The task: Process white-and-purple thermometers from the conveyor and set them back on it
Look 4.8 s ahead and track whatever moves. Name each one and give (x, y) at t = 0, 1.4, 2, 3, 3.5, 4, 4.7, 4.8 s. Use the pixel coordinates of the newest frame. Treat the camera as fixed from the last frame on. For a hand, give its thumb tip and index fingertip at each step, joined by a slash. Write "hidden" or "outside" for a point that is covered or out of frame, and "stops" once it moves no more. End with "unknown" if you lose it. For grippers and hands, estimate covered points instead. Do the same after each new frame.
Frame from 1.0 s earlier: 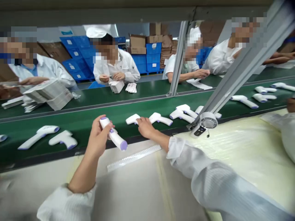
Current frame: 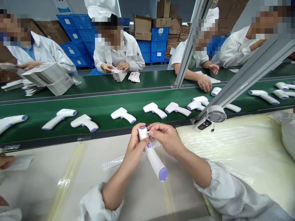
white-and-purple thermometer: (152, 153) (118, 112) (196, 103) stops
white-and-purple thermometer: (59, 118) (77, 119) hidden (155, 152) (145, 158) (119, 113) (134, 112) (134, 112)
white-and-purple thermometer: hidden hidden hidden (51, 118) (51, 118) (71, 122) (103, 136) (111, 139)
strip of small stickers: (119, 160) (119, 160) (127, 155) (114, 165) (114, 165) (114, 165) (128, 157) (130, 159)
left hand: (149, 137)/(144, 125) (100, 113)/(99, 104) unknown
right hand: (149, 133)/(151, 134) (128, 120)/(124, 113) (157, 146)/(155, 147) (144, 129)/(146, 131) (147, 125)/(152, 123) (126, 119)/(122, 114) (156, 146)/(155, 149) (156, 147)/(156, 150)

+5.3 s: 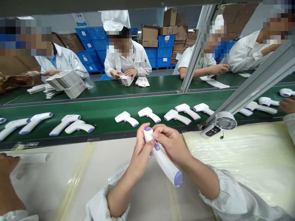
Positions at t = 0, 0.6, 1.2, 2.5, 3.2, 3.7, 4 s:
white-and-purple thermometer: (162, 156) (163, 157) (164, 157) (136, 113) (177, 110) stops
white-and-purple thermometer: (65, 123) (65, 123) (65, 123) (105, 120) (130, 144) (150, 154) (152, 154)
strip of small stickers: (120, 174) (120, 174) (120, 174) (120, 174) (131, 167) (144, 157) (144, 157)
left hand: (153, 140)/(147, 125) (152, 135)/(149, 126) (152, 134)/(150, 127) (114, 116)/(114, 110) (132, 128)/(126, 117) (150, 135)/(145, 126) (148, 138)/(145, 126)
right hand: (151, 134)/(154, 138) (152, 133)/(155, 138) (153, 135)/(156, 139) (143, 123)/(140, 117) (157, 149)/(155, 151) (147, 131)/(149, 133) (148, 132)/(150, 134)

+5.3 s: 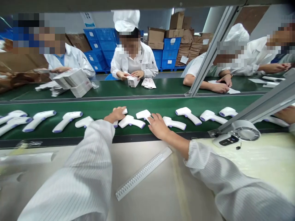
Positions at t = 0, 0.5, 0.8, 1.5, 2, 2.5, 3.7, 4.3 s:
white-and-purple thermometer: (145, 115) (240, 110) stops
white-and-purple thermometer: (120, 115) (109, 117) (145, 151) (160, 160) (181, 171) (183, 171) (202, 113) (202, 113)
white-and-purple thermometer: (67, 120) (67, 120) (67, 120) (67, 120) (67, 120) (67, 120) (123, 116) (178, 164)
strip of small stickers: (144, 173) (158, 144) (161, 144) (164, 145) (146, 143) stops
left hand: (128, 111)/(126, 106) (115, 105)/(103, 94) (149, 132)/(140, 119) (159, 139)/(150, 127) (168, 147)/(161, 134) (165, 141)/(163, 134) (127, 108)/(123, 100) (172, 142)/(161, 129)
right hand: (150, 125)/(146, 119) (180, 154)/(176, 143) (180, 148)/(178, 147) (180, 149)/(178, 151) (168, 143)/(170, 146) (169, 142)/(171, 146) (177, 139)/(176, 141) (174, 139)/(175, 141)

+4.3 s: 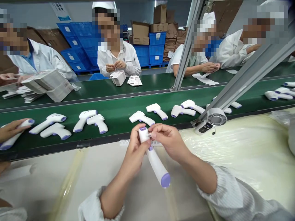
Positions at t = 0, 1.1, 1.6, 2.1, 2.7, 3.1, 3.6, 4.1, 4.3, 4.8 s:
white-and-purple thermometer: (154, 157) hidden (137, 111) (199, 102) stops
white-and-purple thermometer: (84, 119) (84, 119) (110, 117) (118, 123) (157, 157) (159, 159) (162, 158) (143, 127) (145, 109) (174, 106)
white-and-purple thermometer: (47, 123) (47, 123) (47, 123) (47, 123) (47, 123) (47, 123) (47, 123) (47, 123) (120, 110) (121, 118)
strip of small stickers: (125, 143) (125, 143) (125, 143) (140, 142) (126, 143) (126, 143) (126, 143) (126, 143) (126, 143) (139, 142)
left hand: (151, 138)/(143, 127) (145, 135)/(144, 129) (122, 106)/(120, 101) unknown
right hand: (152, 134)/(154, 136) (150, 132)/(153, 132) (145, 118)/(140, 113) (162, 143)/(160, 144) (149, 135)/(153, 140) (151, 135)/(153, 139) (151, 134)/(154, 140) (148, 129)/(145, 123) (148, 119)/(144, 113) (160, 145)/(159, 145)

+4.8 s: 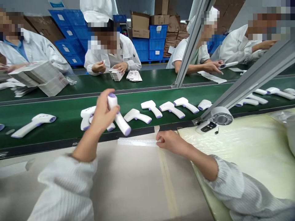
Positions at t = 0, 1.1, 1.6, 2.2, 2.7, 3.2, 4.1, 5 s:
white-and-purple thermometer: (119, 115) hidden (163, 166) (149, 110) (210, 103) stops
white-and-purple thermometer: (87, 117) (87, 117) (87, 117) (120, 109) (133, 150) (161, 157) (148, 121) (186, 109)
white-and-purple thermometer: (34, 125) (34, 125) (34, 125) (34, 125) (34, 125) (34, 125) (34, 125) (135, 156)
strip of small stickers: (139, 142) (125, 149) (125, 149) (125, 149) (145, 148) (119, 155) stops
left hand: (118, 107)/(115, 91) (151, 133)/(148, 121) (146, 128)/(147, 118) (125, 102)/(122, 95) (135, 131)/(128, 119) (150, 136)/(146, 124) (133, 108)/(134, 99) (136, 129)/(129, 117)
right hand: (160, 143)/(159, 144) (153, 134)/(154, 136) (158, 126)/(158, 125) (156, 124)/(153, 121) (156, 145)/(156, 147) (151, 132)/(153, 135) (150, 125)/(147, 117) (151, 144)/(153, 145)

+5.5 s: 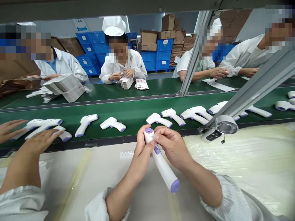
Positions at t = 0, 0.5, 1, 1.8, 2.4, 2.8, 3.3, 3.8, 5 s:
white-and-purple thermometer: (161, 160) (163, 159) (153, 139) (184, 114) stops
white-and-purple thermometer: (86, 124) (86, 124) (86, 124) (118, 124) (163, 158) (165, 156) (156, 153) (146, 119) (166, 118)
white-and-purple thermometer: (45, 126) (45, 126) (45, 126) (45, 126) (45, 126) (45, 126) (45, 126) (105, 123) (160, 157)
strip of small stickers: (128, 154) (128, 154) (128, 154) (141, 152) (127, 154) stops
left hand: (154, 140)/(149, 128) (152, 135)/(150, 128) (143, 123)/(142, 115) (119, 113)/(114, 104) (156, 140)/(151, 124) (153, 135)/(150, 124) (146, 130)/(145, 122) (115, 111)/(111, 110) (152, 137)/(147, 125)
right hand: (154, 135)/(156, 139) (153, 135)/(156, 139) (156, 132)/(154, 127) (159, 152)/(156, 151) (153, 134)/(156, 137) (154, 134)/(156, 136) (158, 130)/(159, 130) (153, 128)/(147, 124) (151, 134)/(154, 137)

